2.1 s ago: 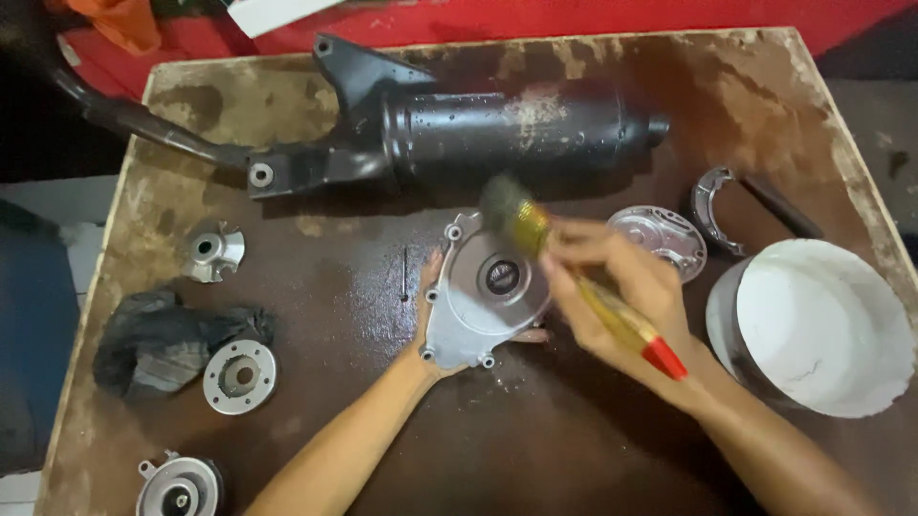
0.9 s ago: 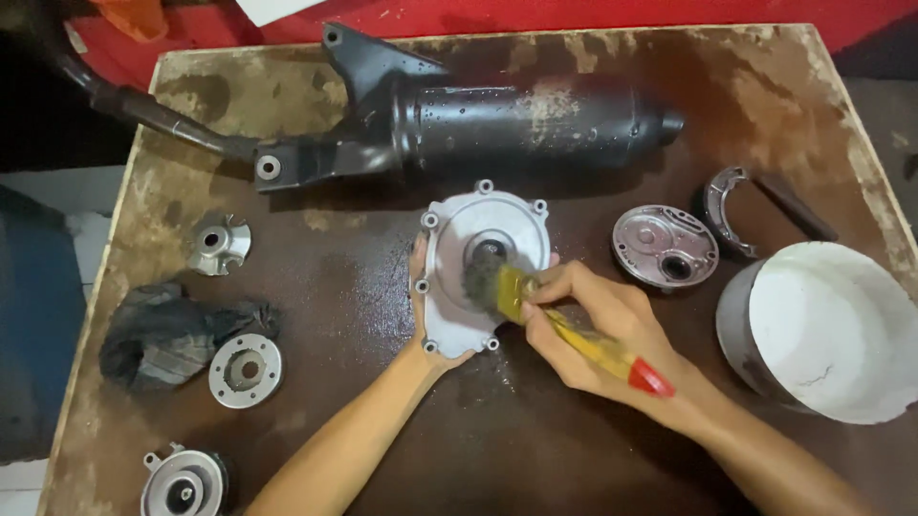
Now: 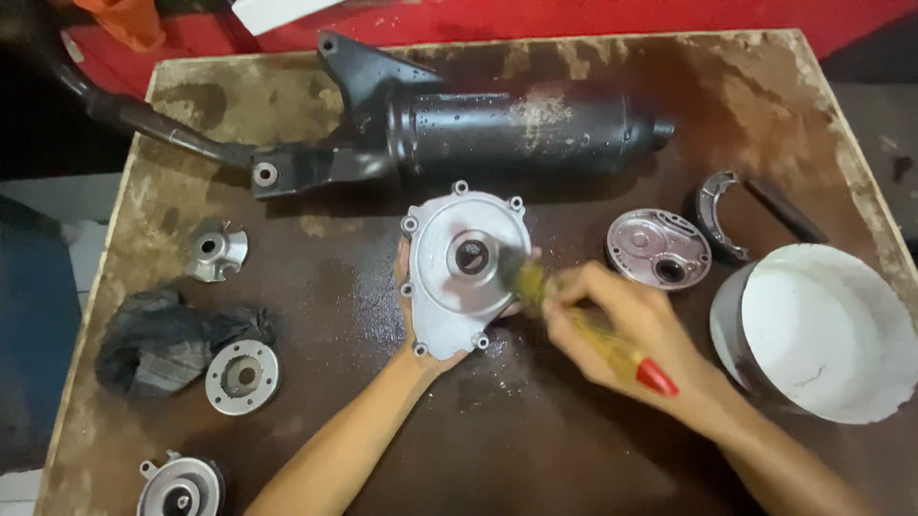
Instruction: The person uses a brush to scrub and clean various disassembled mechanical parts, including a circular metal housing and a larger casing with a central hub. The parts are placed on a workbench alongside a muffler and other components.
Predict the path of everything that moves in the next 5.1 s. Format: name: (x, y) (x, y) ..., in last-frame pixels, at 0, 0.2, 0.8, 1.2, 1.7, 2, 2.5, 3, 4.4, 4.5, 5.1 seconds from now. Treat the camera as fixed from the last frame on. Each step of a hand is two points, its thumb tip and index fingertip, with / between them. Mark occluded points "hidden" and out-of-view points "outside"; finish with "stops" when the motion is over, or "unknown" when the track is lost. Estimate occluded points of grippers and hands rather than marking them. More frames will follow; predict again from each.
silver metal casing with central hub: (462, 268) (464, 271) (477, 274) (477, 278) (491, 282) (495, 286) (499, 287) (500, 286) (490, 262) (490, 265) (479, 269)
yellow paintbrush with red tip: (582, 320) (596, 305) (596, 313) (580, 334) (593, 312) (590, 320) (584, 337) (586, 346) (896, 273) (778, 310) (565, 284)
left hand: (397, 232)/(487, 209) (398, 228)/(489, 207) (412, 236)/(498, 214) (414, 237)/(498, 214) (425, 240)/(512, 230) (430, 242)/(520, 235) (445, 241)/(523, 237) (448, 245)/(517, 244) (438, 227)/(526, 214) (434, 231)/(522, 216) (425, 231)/(498, 215)
right hand: (549, 318)/(565, 302) (561, 302)/(573, 290) (568, 298)/(583, 289) (548, 337)/(558, 320) (563, 299)/(573, 288) (562, 308)/(569, 296) (547, 332)/(557, 316) (553, 352)/(553, 334) (833, 230)/(864, 229) (700, 275)/(717, 264) (540, 254)/(553, 245)

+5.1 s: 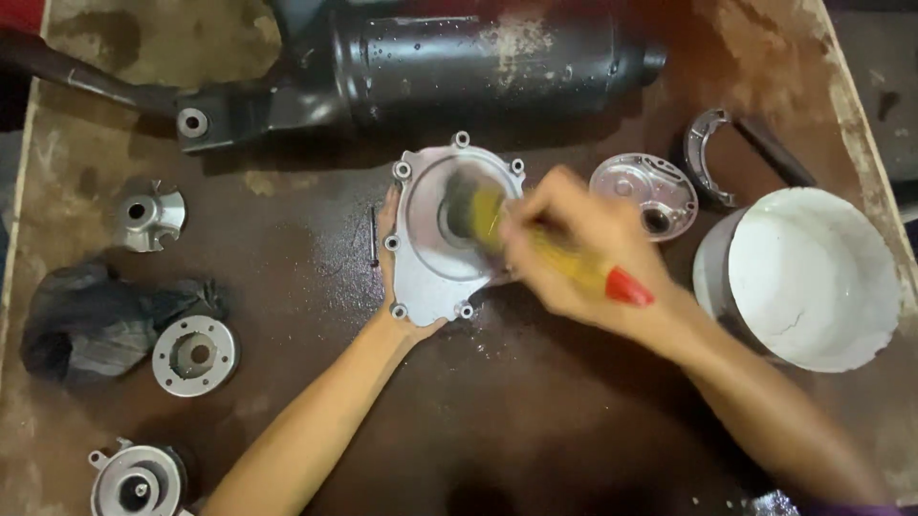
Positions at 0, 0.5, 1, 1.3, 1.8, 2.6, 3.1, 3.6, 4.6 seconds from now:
silver metal casing with central hub: (449, 229) (461, 233) (463, 233) (464, 236) (473, 239) (472, 241) (464, 237) (454, 235) (439, 233)
yellow paintbrush with red tip: (545, 247) (565, 227) (575, 242) (576, 241) (561, 274) (581, 257) (590, 255) (589, 269) (579, 288)
left hand: (385, 188)/(469, 167) (397, 189)/(487, 170) (402, 191)/(492, 180) (405, 192)/(486, 181) (417, 190)/(505, 188) (421, 193)/(490, 182) (401, 198)/(484, 180) (390, 196)/(467, 176) (369, 193)/(465, 164)
right hand: (517, 213)/(532, 202) (522, 210)/(539, 203) (518, 259)/(522, 250) (519, 257)/(523, 249) (521, 253)/(538, 233) (554, 232)/(560, 212) (547, 248)/(559, 235) (535, 275)/(550, 262) (543, 276)/(554, 260)

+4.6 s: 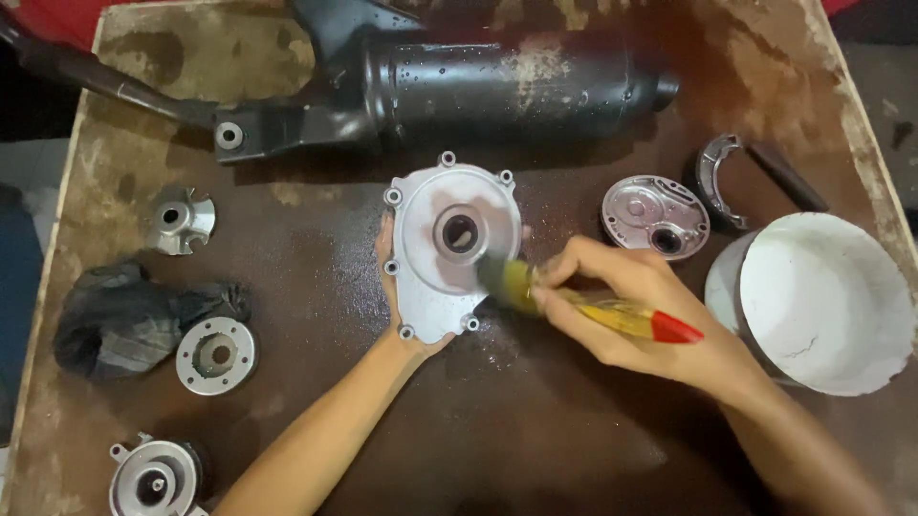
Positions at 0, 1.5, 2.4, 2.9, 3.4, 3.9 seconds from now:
yellow paintbrush with red tip: (585, 304) (582, 305) (595, 292) (587, 302) (592, 278) (604, 279)
left hand: (382, 207)/(475, 180) (392, 211)/(488, 190) (394, 210)/(488, 192) (393, 205)/(487, 189) (392, 208)/(485, 191) (412, 209)/(474, 192)
right hand: (549, 290)/(560, 275) (536, 310)/(541, 299) (543, 302)/(544, 291) (545, 296)/(545, 283) (562, 254)/(569, 237) (550, 289)/(549, 279)

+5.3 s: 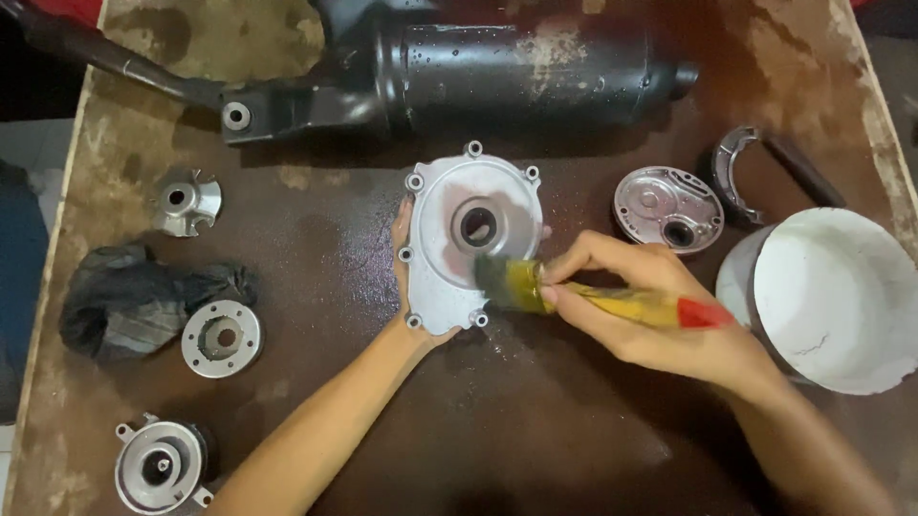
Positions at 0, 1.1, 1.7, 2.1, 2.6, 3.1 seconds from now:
silver metal casing with central hub: (466, 239) (464, 246) (481, 251) (489, 258) (487, 253) (497, 260)
yellow paintbrush with red tip: (600, 298) (610, 291) (593, 297) (602, 280) (580, 313) (599, 300)
left hand: (402, 197)/(503, 181) (405, 202)/(484, 184) (421, 208)/(493, 196) (438, 212)/(502, 202) (438, 202)/(513, 199) (454, 207)/(523, 211)
right hand: (558, 298)/(554, 280) (580, 274)/(578, 260) (558, 286)/(560, 270) (558, 280)/(562, 262) (533, 321)/(528, 303) (566, 260)/(568, 239)

